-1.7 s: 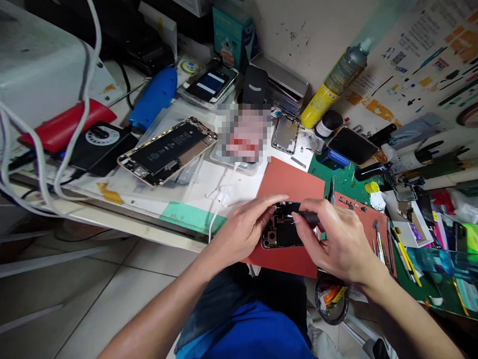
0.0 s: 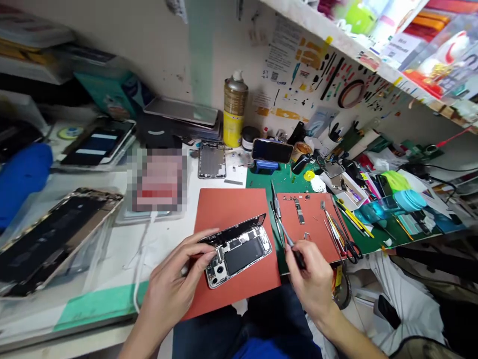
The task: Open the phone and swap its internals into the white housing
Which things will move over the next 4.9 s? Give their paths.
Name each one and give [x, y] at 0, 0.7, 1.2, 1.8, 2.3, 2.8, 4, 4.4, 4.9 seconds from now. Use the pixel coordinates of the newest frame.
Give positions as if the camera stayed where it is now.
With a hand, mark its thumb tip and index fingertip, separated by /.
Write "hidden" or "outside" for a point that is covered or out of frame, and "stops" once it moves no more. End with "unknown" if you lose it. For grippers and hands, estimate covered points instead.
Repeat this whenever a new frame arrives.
dark precision screwdriver: [294, 251] [276, 204] stops
left hand: [209, 253]/[212, 253] [201, 262]/[205, 258] [291, 188]/[287, 192] [290, 183]/[286, 187] [283, 182]/[270, 190] [208, 245]/[223, 234] [204, 247]/[222, 233] stops
right hand: [293, 249]/[291, 253] [261, 229]/[252, 215] [255, 232]/[247, 221] [254, 233]/[247, 223] [261, 231]/[251, 221] [262, 231]/[254, 219] [237, 260]/[232, 255] [236, 267]/[230, 258] [235, 266]/[234, 259]

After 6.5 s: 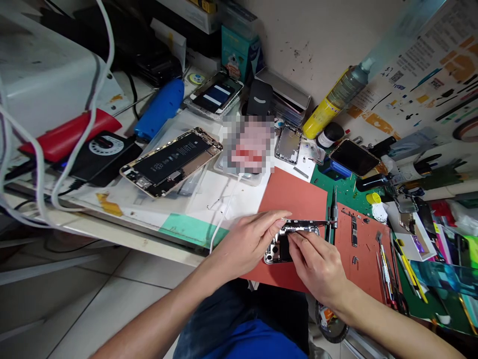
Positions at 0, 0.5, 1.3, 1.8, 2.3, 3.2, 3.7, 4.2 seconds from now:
left hand: [282, 222]/[293, 216] [281, 222]/[294, 217] [282, 222]/[293, 217] [281, 222]/[292, 217] [281, 223]/[291, 217] [281, 222]/[291, 218] [279, 225]/[285, 215] [277, 220]/[280, 213]
right hand: [294, 239]/[288, 235] [288, 241]/[280, 238] [286, 250]/[279, 237] [286, 250]/[278, 236] [282, 252]/[277, 238] [294, 246]/[284, 236] [372, 222]/[363, 220] [359, 195]/[358, 199]

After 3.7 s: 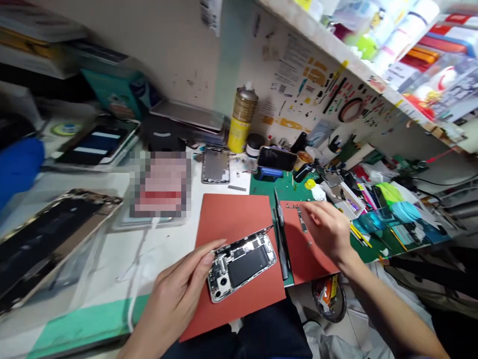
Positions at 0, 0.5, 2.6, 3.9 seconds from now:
thin black pry stick: hidden hidden [340, 241] [251, 270]
left hand: [212, 260]/[223, 244] [210, 256]/[219, 243] [219, 256]/[230, 251] [216, 262]/[229, 254]
right hand: [303, 212]/[298, 213] [299, 188]/[300, 191] [336, 254]/[337, 239] [247, 274]/[238, 275]

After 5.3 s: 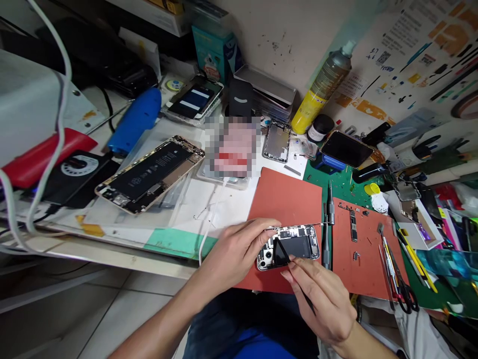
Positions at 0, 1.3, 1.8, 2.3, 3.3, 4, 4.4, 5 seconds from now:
white phone back cover with black inner side: [294, 226] [299, 225] [307, 220] [292, 198] [386, 276] [395, 292] [382, 335] [371, 336]
thin black pry stick: [294, 269] [303, 278] [296, 258] [349, 256] hidden hidden hidden hidden
left hand: [269, 231]/[281, 229] [270, 229]/[280, 227] [274, 219]/[275, 219] [260, 190]/[261, 188] [345, 244]/[330, 251] [275, 243]/[265, 236] [307, 281]/[304, 248] [301, 277]/[295, 241]
right hand: [294, 271]/[287, 268] [300, 279]/[296, 272] [297, 277]/[293, 272] [355, 290]/[355, 278] [393, 248]/[343, 245] [386, 280]/[350, 285] [364, 302]/[312, 309] [355, 305]/[309, 320]

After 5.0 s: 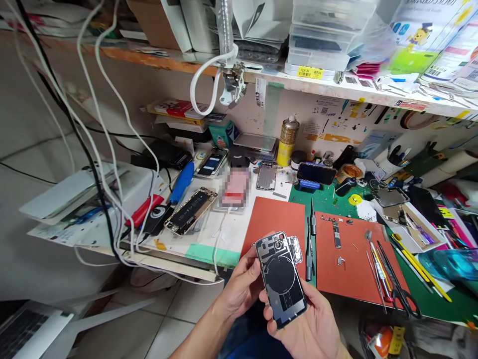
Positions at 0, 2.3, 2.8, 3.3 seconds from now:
white phone back cover with black inner side: [281, 279] [434, 231] [429, 233] [427, 235]
right hand: [299, 279]/[267, 287] [450, 236]/[435, 228] [444, 233]/[431, 228] [387, 246]/[386, 239]

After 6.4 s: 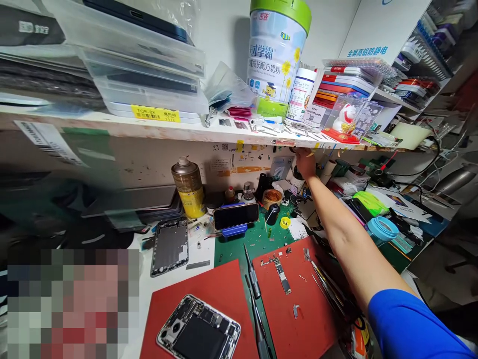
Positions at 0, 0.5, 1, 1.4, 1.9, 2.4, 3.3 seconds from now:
amber tape roll: hidden hidden [271, 291] outside outside outside outside

